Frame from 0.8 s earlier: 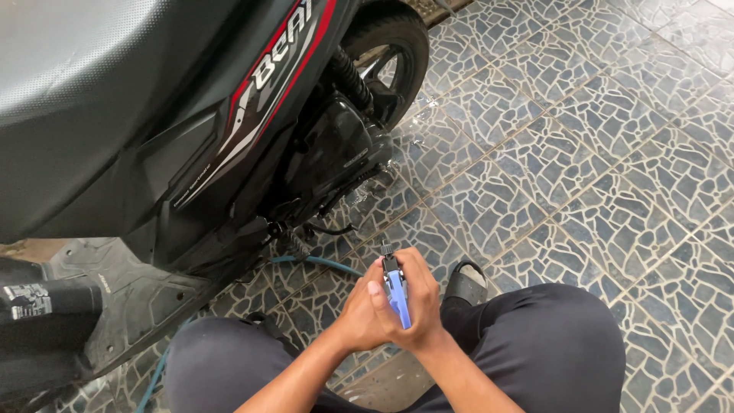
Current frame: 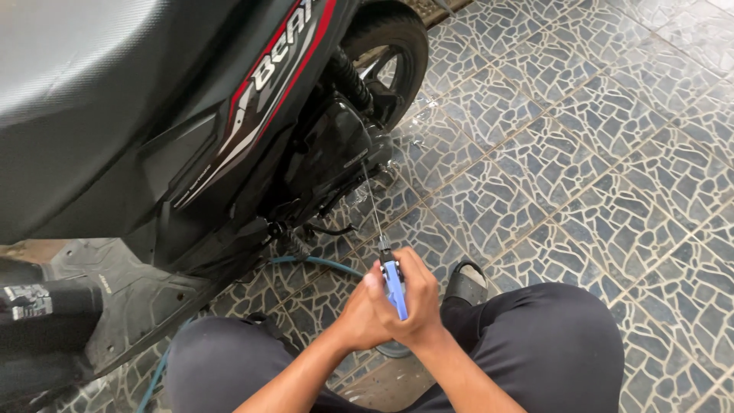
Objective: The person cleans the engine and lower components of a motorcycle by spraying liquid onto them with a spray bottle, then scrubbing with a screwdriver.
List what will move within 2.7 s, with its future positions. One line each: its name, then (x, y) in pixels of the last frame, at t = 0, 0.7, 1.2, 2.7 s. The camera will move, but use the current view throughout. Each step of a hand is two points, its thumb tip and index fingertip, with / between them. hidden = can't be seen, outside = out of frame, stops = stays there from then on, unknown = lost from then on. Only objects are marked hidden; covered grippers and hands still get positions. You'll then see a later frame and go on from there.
left hand: (410, 316)/(401, 265) (409, 317)/(404, 277) (409, 316)/(403, 280) (411, 319)/(408, 282)
right hand: (370, 282)/(377, 267) (371, 287)/(378, 243) (368, 286)/(372, 259) (373, 279)/(378, 263)

